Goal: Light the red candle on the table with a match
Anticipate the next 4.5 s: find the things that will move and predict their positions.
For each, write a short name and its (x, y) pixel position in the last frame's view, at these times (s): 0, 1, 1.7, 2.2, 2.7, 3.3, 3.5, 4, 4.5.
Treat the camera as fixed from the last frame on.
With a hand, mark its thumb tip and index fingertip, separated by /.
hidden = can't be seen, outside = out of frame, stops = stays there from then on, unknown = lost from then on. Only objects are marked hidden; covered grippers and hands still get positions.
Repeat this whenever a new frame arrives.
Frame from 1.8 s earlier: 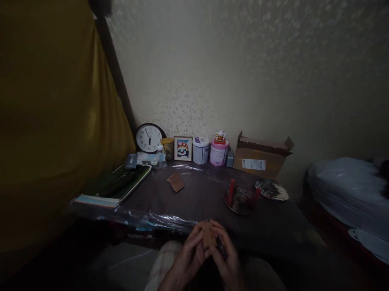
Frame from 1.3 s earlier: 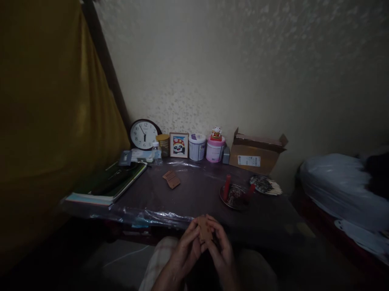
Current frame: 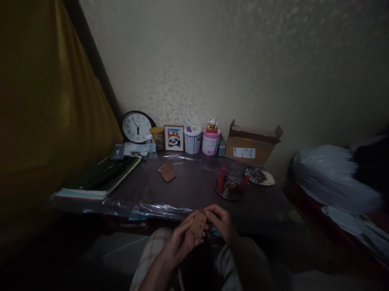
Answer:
small brown matchbox: (198, 224) (200, 229) (202, 226) (202, 227) (202, 227) (201, 229) (203, 233) stops
left hand: (195, 219)/(202, 214) (198, 223)/(203, 214) (198, 242)/(203, 214) (201, 231)/(204, 215) (199, 232)/(203, 217) (199, 233)/(203, 219) (201, 237)/(205, 222) (199, 240)/(204, 223) (200, 240)/(205, 224)
right hand: (205, 210)/(204, 213) (208, 213)/(208, 219) (211, 212)/(211, 218) (210, 212)/(211, 218) (211, 213)/(211, 218) (208, 217)/(208, 221) (211, 223)/(209, 226) stops

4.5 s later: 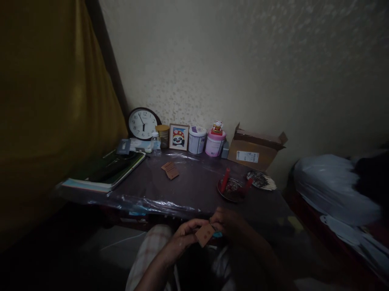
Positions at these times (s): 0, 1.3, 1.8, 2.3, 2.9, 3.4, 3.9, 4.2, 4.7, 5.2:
wooden matchstick: hidden (217, 218) (217, 214) (215, 216) (220, 217) (220, 226) (214, 231) (210, 235) stops
left hand: (203, 239)/(208, 224) (204, 237)/(208, 224) (202, 235)/(207, 222) (203, 241)/(209, 226) (196, 236)/(201, 225) (199, 250)/(203, 238) (197, 244)/(200, 240) (200, 244)/(199, 239) (200, 242)/(202, 237) (202, 246)/(204, 236)
right hand: (214, 224)/(211, 227) (223, 218)/(221, 221) (216, 217)/(215, 221) (214, 221)/(213, 224) (216, 224)/(218, 213) (216, 230)/(218, 222) (218, 232)/(213, 232) (214, 238)/(210, 240) (213, 238)/(210, 240) (216, 237)/(212, 236)

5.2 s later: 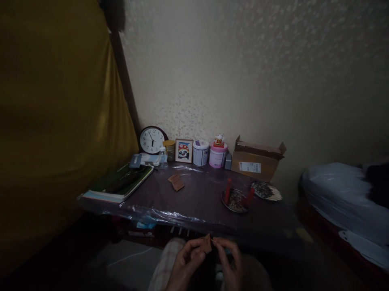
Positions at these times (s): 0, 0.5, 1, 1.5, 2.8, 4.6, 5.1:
small brown matchbox: (206, 244) (206, 242) (206, 241) (205, 236) (207, 215) (196, 224) (197, 227)
wooden matchstick: (213, 240) (212, 238) (212, 238) (211, 233) (219, 211) hidden (239, 203)
left hand: (204, 251)/(207, 243) (204, 248)/(204, 243) (202, 247)/(204, 242) (203, 240)/(204, 238) (204, 219)/(204, 217) (192, 227)/(193, 222) (193, 231)/(195, 227)
right hand: (219, 245)/(215, 244) (219, 244)/(215, 244) (217, 244)/(213, 244) (219, 239)/(213, 239) (225, 215)/(221, 216) unknown

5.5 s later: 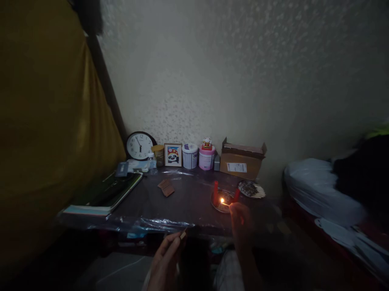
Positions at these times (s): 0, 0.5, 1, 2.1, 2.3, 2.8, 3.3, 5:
small brown matchbox: (183, 234) (183, 235) (182, 239) (183, 245) (184, 243) (185, 234) (186, 232) (185, 229)
wooden matchstick: (225, 204) (226, 204) (227, 204) (228, 206) (226, 205) (224, 201) (223, 197) (222, 181)
left hand: (180, 238)/(182, 235) (178, 239)/(181, 236) (179, 243)/(181, 240) (178, 248)/(181, 244) (180, 247)/(182, 243) (180, 238)/(184, 236) (182, 236)/(185, 232) (181, 231)/(184, 231)

